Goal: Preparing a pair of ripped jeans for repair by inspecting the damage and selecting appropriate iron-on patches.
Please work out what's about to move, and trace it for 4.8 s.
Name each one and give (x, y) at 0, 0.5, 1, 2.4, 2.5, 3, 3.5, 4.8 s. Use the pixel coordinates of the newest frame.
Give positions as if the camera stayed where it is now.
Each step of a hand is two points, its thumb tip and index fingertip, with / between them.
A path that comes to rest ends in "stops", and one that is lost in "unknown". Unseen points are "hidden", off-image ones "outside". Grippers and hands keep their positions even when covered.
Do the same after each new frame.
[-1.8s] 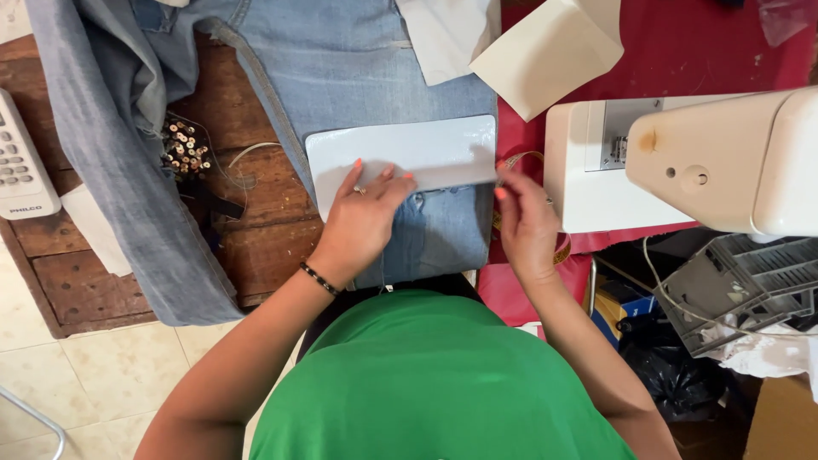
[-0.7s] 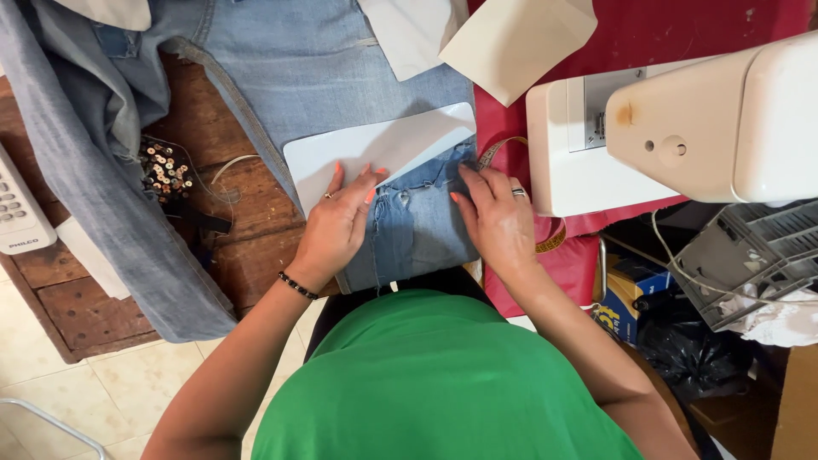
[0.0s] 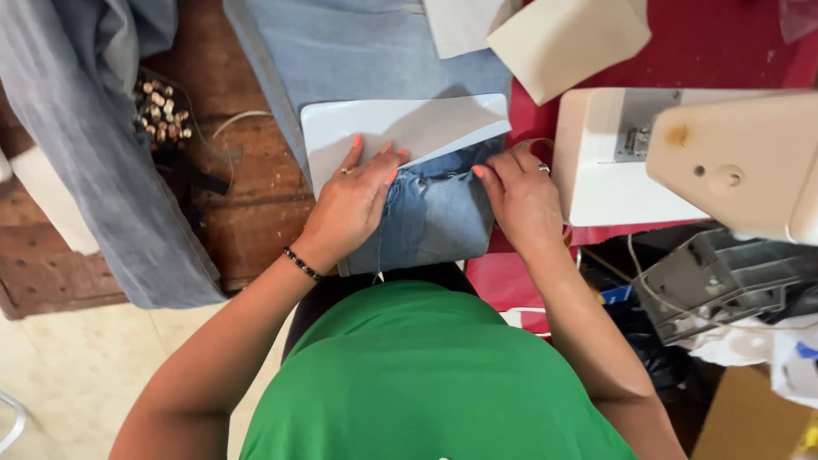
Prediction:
blue ripped jeans: (351, 45) (354, 63) (345, 62) (345, 63) (349, 63) (348, 63) (350, 61) (337, 39)
left hand: (391, 178)/(409, 156) (392, 176)/(402, 158) (390, 177)/(404, 159) (392, 182)/(405, 164) (391, 181)/(404, 162) (390, 183)/(406, 164) (395, 181)/(409, 162) (393, 192)/(413, 178)
right hand: (476, 169)/(488, 165) (488, 168)/(489, 173) (456, 188)/(446, 174) (443, 198)/(449, 191) (443, 192)/(443, 182) (440, 181)/(455, 173) (430, 210)/(431, 185) (530, 171)/(514, 160)

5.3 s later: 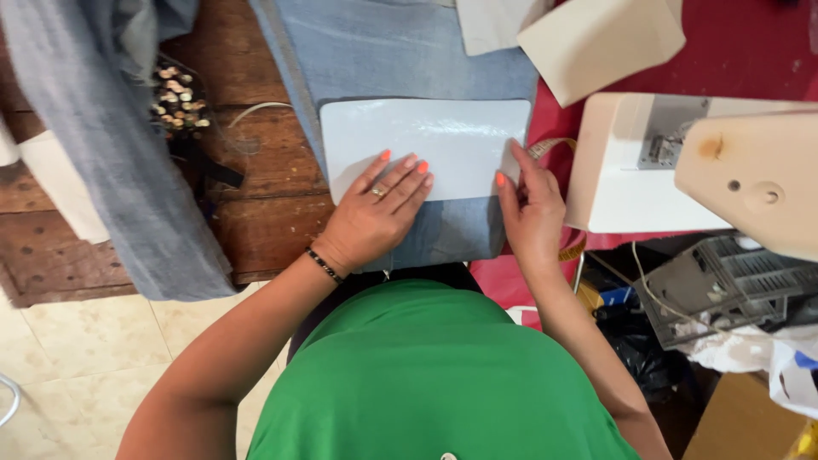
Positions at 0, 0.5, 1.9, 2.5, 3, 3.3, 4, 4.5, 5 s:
blue ripped jeans: (371, 45) (371, 45) (371, 45) (371, 45) (371, 45) (371, 45) (371, 45) outside outside
left hand: (420, 199)/(433, 181) (412, 202)/(427, 182) (361, 209)/(353, 184) (347, 208)/(339, 186) (348, 197)/(339, 169) (353, 192)/(340, 165) (355, 191)/(339, 170) (358, 187)/(344, 164) (360, 185)/(344, 165)
right hand: (503, 176)/(516, 146) (503, 176)/(515, 148) (365, 166)/(352, 137) (365, 159)/(332, 131) (371, 161)/(344, 127) (384, 146)/(367, 107) outside (367, 6)/outside outside

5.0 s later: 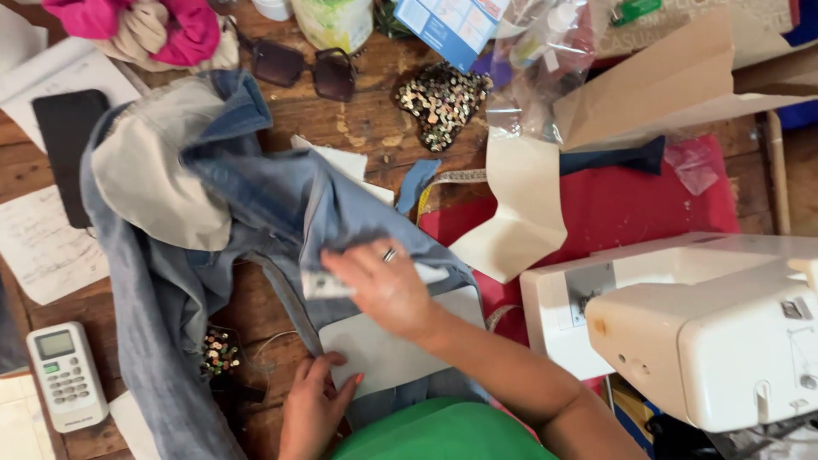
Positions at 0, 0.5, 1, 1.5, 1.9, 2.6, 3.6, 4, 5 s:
cream folded paper: (518, 211) (512, 178) (364, 379) (346, 385) (314, 439) outside outside outside outside
handwritten paper note: (49, 243) (49, 243) (49, 243) (49, 243) (49, 243) (49, 243) outside outside (92, 139)
black smartphone: (70, 151) (70, 151) (70, 151) (70, 151) (70, 151) (70, 151) (70, 151) (79, 188) (78, 130)
left hand: (358, 379)/(344, 364) (351, 378)/(337, 361) outside/(270, 349) outside/(264, 392) outside outside outside outside (107, 182)/(57, 135)
right hand: (362, 271)/(326, 258) (470, 243)/(509, 175) (421, 404)/(406, 359) outside outside outside/(239, 431) outside outside (39, 173)/(13, 54)

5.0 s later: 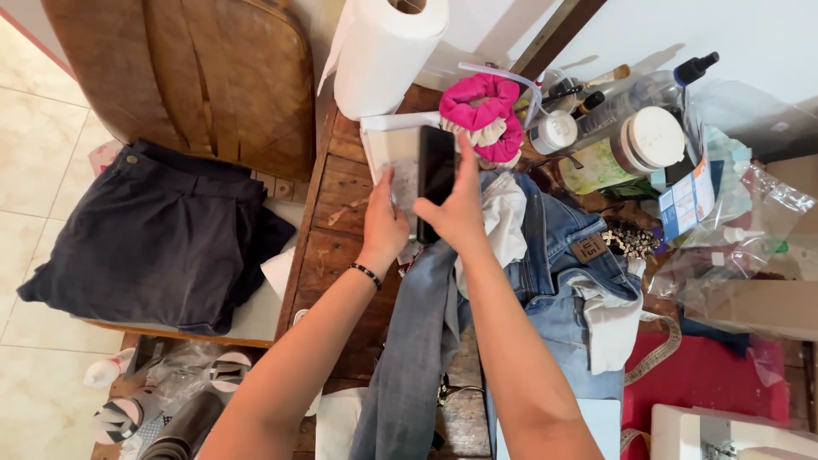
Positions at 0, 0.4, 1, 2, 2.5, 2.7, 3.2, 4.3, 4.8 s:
cream folded paper: (390, 153) (380, 144) (386, 174) stops
handwritten paper note: (404, 179) (388, 175) hidden (430, 180) (430, 180) (430, 180) (430, 180) hidden hidden
black smartphone: (436, 179) (410, 175) (402, 175) (380, 185) stops
dark sunglasses: (556, 183) (556, 183) (556, 183) (556, 183) (563, 186) (593, 181) (610, 279) (626, 74) (577, 71)
left hand: (399, 213)/(390, 168) (398, 205)/(385, 159) (400, 228)/(382, 176) (524, 171)/(540, 143) (539, 161)/(541, 145) (596, 149)/(587, 122) (581, 329)/(598, 256) (643, 70)/(649, 53) (594, 54)/(602, 45)
right hand: (417, 201)/(464, 130) (401, 196)/(425, 123) (409, 167)/(439, 135) (601, 212)/(609, 195) (578, 209)/(570, 207) (599, 208)/(589, 202) (619, 283)/(622, 273) (780, 127)/(784, 108) (723, 311)/(714, 304)

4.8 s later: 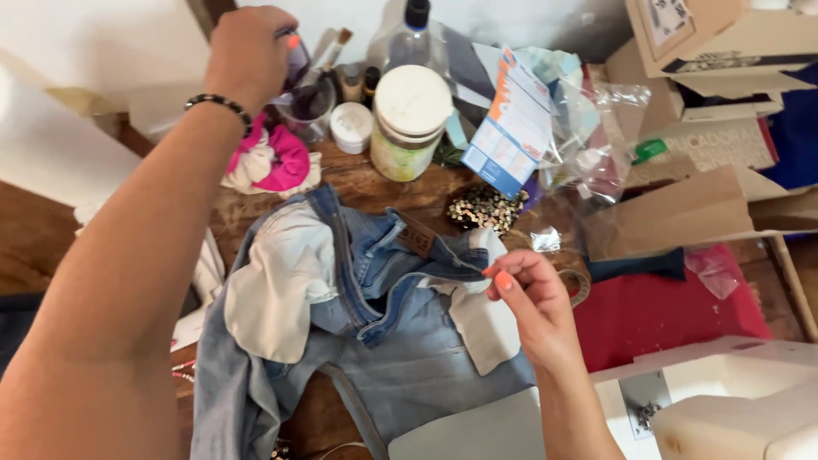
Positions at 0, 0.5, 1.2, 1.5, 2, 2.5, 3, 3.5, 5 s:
cream folded paper: (85, 268) (85, 268) (85, 268) (85, 268) (85, 268) (85, 268) (85, 268) (94, 274) (138, 266)
black smartphone: (148, 264) (148, 264) (148, 264) (148, 264) (148, 264) (148, 264) (136, 253) (135, 242) (193, 257)
printed patch package card: (509, 125) (509, 125) (469, 155) (470, 256) (363, 314) outside outside (23, 331) (131, 348)
clear plastic bag: (591, 153) (591, 153) (591, 153) (587, 162) (593, 185) stops
left hand: (285, 39)/(294, 26) (289, 61)/(308, 27) (497, 149)/(484, 132) (484, 262)/(484, 270) (339, 426)/(317, 368) outside outside (4, 394)/outside (61, 283)/(28, 253)
right hand: (504, 276)/(500, 269) (505, 309)/(496, 301) (478, 265)/(492, 219) (620, 226)/(568, 236) (375, 341)/(381, 275) (95, 351)/(83, 264) (144, 334)/(116, 290) (178, 305)/(117, 263) (200, 277)/(225, 238)

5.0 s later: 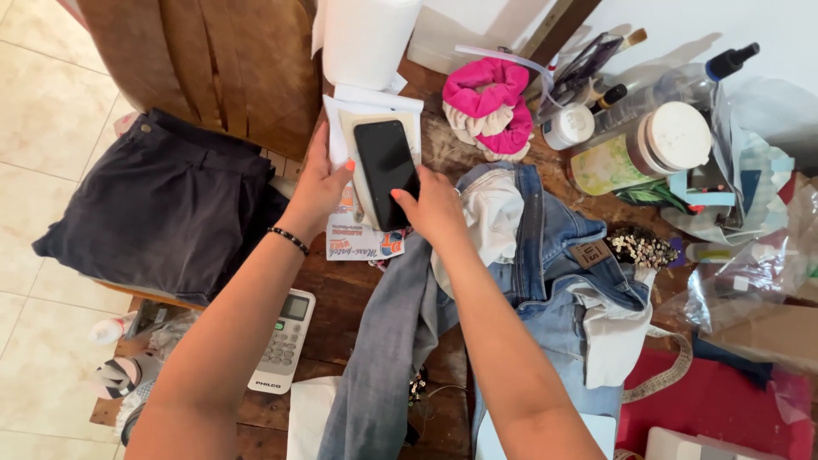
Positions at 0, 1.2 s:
cream folded paper: (358, 160) (441, 162)
black smartphone: (387, 172) (410, 185)
printed patch package card: (358, 230) (383, 257)
left hand: (351, 152)/(325, 112) (435, 208)/(413, 150)
right hand: (395, 194)/(420, 169) (642, 419)/(642, 384)

